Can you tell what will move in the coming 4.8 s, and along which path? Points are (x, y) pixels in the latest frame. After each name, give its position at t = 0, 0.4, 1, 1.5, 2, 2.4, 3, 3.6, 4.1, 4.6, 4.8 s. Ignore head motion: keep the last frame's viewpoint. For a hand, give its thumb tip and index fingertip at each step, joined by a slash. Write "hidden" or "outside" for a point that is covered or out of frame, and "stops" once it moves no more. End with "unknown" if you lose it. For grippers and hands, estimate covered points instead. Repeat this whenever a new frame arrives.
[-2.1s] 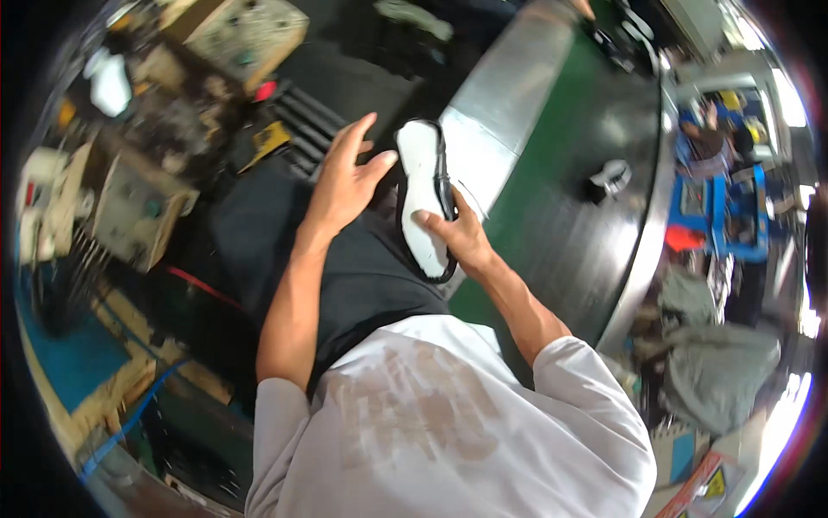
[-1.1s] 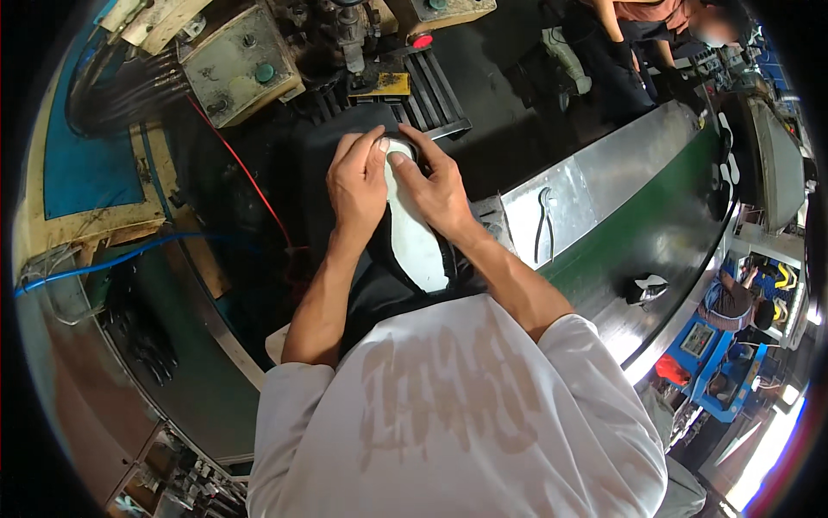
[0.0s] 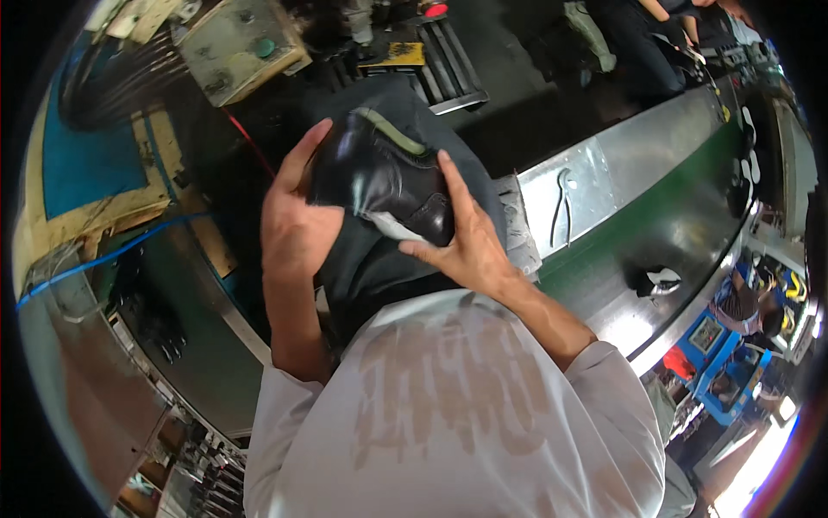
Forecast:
black leather shoe with white insole: (382, 181) (363, 217) (372, 141) outside hidden hidden hidden hidden hidden hidden hidden
black leather shoe with white insole: outside outside outside outside (220, 68) (253, 96) (309, 36) (301, 70) (287, 143) (169, 289) (167, 292)
left hand: (311, 205)/(324, 119) (373, 246)/(346, 174) (342, 112)/(343, 108) outside (189, 121)/(235, 91) (250, 134)/(252, 100) (311, 96)/(263, 54) (289, 98)/(291, 79) (326, 181)/(261, 139) (203, 296)/(170, 287) (200, 298)/(170, 283)
right hand: (408, 245)/(447, 152) (409, 224)/(423, 164) (426, 226)/(380, 184) (477, 48)/outside outside outside outside outside (295, 138)/(304, 80) (426, 94)/(422, 93) (423, 88)/(424, 88)

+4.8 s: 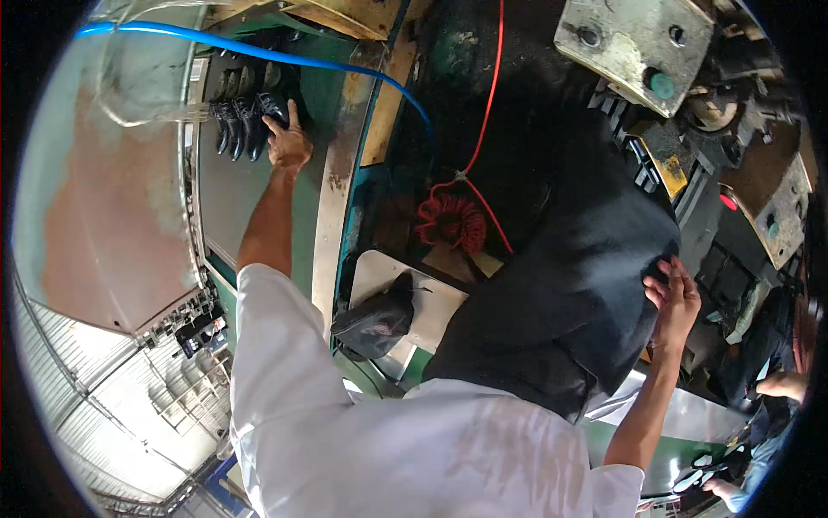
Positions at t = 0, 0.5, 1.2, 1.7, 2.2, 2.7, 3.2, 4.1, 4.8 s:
black leather shoe with white insole: (276, 106) (247, 130) hidden hidden hidden hidden hidden hidden hidden
black leather shoe with white insole: (590, 481) (590, 481) (590, 481) (590, 481) (579, 478) (553, 460) (652, 465) (614, 417) (621, 418)
left hand: (302, 140)/(287, 99) (257, 144)/(256, 115) (309, 100)/(306, 91) (323, 127)/(327, 123) (471, 105)/(481, 102) (650, 305)/(655, 295) (694, 390)/(717, 355) (664, 323)/(674, 310) (656, 336)/(671, 310)
right hand: (675, 270)/(671, 259) (709, 290)/(707, 280) (481, 441)/(482, 440) (544, 448)/(543, 452) (561, 443)/(548, 449) (560, 436)/(551, 438) (609, 464)/(628, 441) (652, 359)/(667, 336) (642, 360)/(664, 336)

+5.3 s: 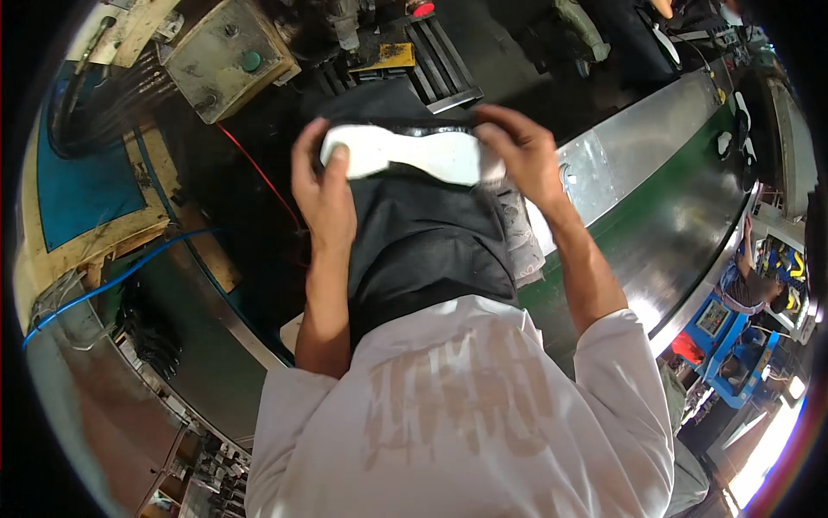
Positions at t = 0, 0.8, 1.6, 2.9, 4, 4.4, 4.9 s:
black leather shoe with white insole: (404, 152) (417, 168) (419, 164) (415, 168) (442, 199) (437, 183) (421, 145)
metal lasting pliers: (567, 179) (558, 180) (440, 217) (444, 165) (550, 214) stops
left hand: (338, 146)/(322, 122) (408, 221)/(372, 192) (411, 224)/(376, 193) (407, 230)/(374, 183) (455, 250)/(446, 155) (458, 232)/(448, 139) (382, 93)/(379, 86)
right hand: (478, 137)/(483, 110) (560, 190)/(544, 200) (465, 230)/(471, 217) (477, 190)/(483, 172) (428, 184)/(457, 135) (422, 189)/(457, 124) (439, 230)/(418, 182)

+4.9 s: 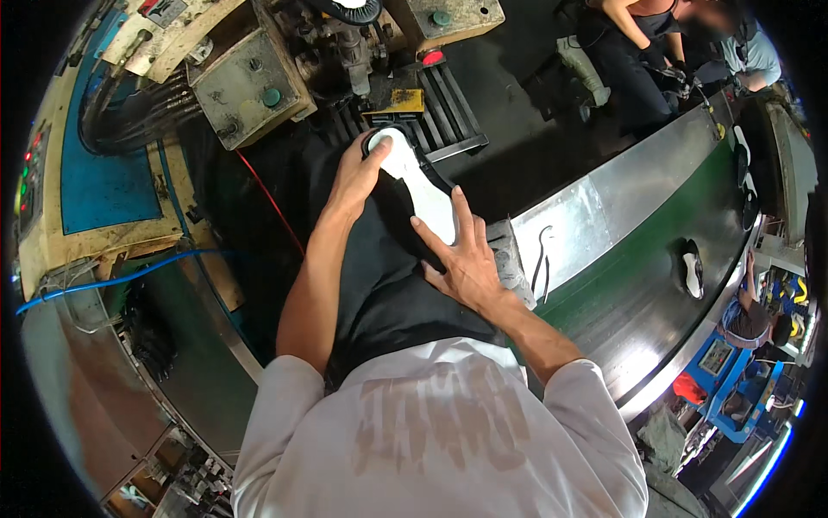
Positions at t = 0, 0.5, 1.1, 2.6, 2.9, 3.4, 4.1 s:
black leather shoe with white insole: (349, 8) (349, 8) outside (302, 122) (305, 116) (349, 163) (328, 211)
black leather shoe with white insole: (417, 188) (407, 179) outside hidden hidden hidden hidden
left hand: (385, 138)/(384, 131) (384, 134)/(386, 122) outside (271, 128)/(314, 129) (273, 112)/(330, 116) (318, 135)/(342, 139) (318, 238)/(311, 212)
right hand: (431, 268)/(413, 221) (433, 258)/(407, 221) (457, 63)/(432, 8) outside outside (340, 80)/(349, 68) (324, 196)/(351, 183)

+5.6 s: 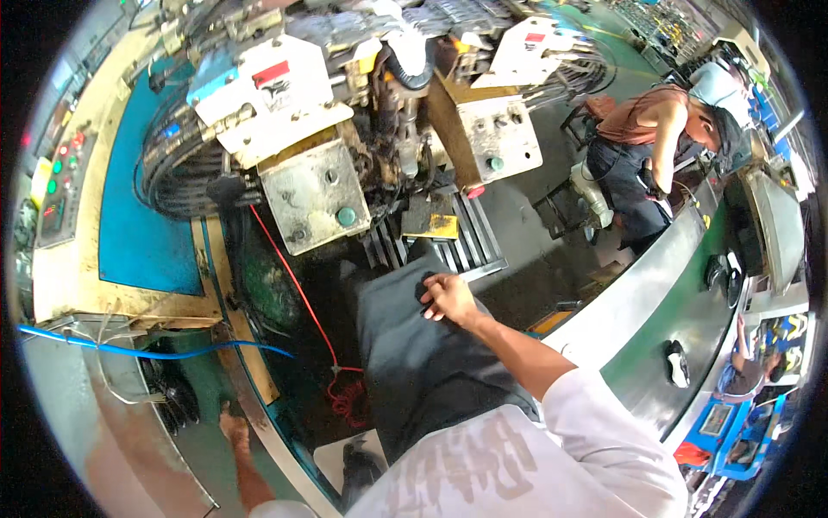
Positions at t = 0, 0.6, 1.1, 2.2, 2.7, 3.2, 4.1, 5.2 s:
black leather shoe with white insole: (409, 54) (409, 54) (409, 54) (452, 176) (463, 338) (464, 338) (452, 344) (420, 355)
metal lasting pliers: hidden hidden hidden hidden (568, 358) (486, 342) (470, 285) (469, 278)
left hand: (239, 410)/(230, 399) (406, 332)/(400, 312) (351, 184)/(357, 187) (438, 181)/(417, 146) (464, 349)/(430, 321) (467, 364)/(427, 325) (451, 361)/(422, 333) (425, 376)/(395, 341)
right hand: (432, 285)/(426, 282) (436, 295)/(432, 283) (431, 282)/(428, 269) (554, 344)/(568, 325) (565, 367)/(573, 358) (494, 351)/(494, 330) (482, 300)/(489, 285) (484, 305)/(477, 288)

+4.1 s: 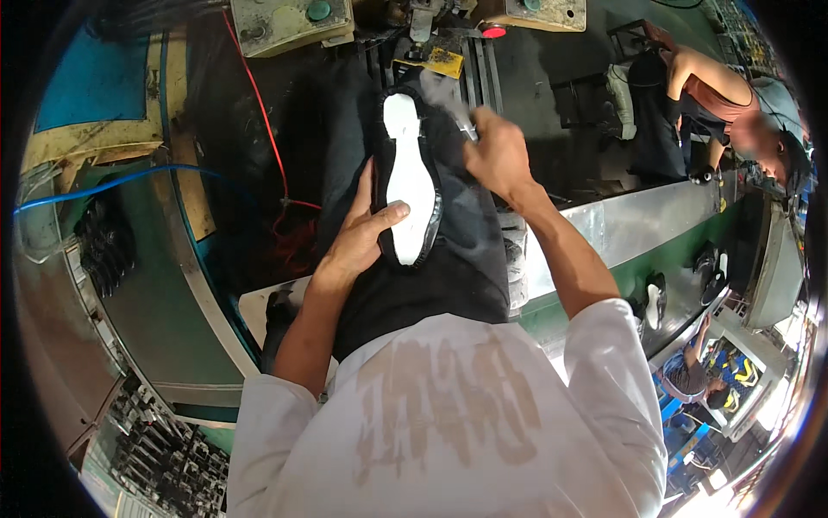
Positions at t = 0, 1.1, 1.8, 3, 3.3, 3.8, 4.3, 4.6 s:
black leather shoe with white insole: (409, 179) (350, 181) (127, 206) hidden hidden hidden hidden hidden
black leather shoe with white insole: (655, 302) (655, 302) (655, 302) (655, 302) (630, 332) (622, 325) (600, 314) (579, 243)
metal lasting pliers: (452, 104) (459, 100) (463, 124) (554, 249) stops
left hand: (403, 203)/(377, 162) (361, 214)/(338, 165) (159, 230)/(143, 208) (333, 127)/(346, 111) (250, 123)/(261, 109) (197, 153)/(202, 156) (497, 150)/(502, 136) (578, 158)/(601, 144)
right hand: (464, 137)/(477, 121) (464, 145)/(460, 122) (466, 152)/(468, 137) (572, 306)/(588, 309) (608, 344)/(629, 342) (609, 330)/(628, 322) (581, 301)/(585, 300) (528, 236)/(558, 200)

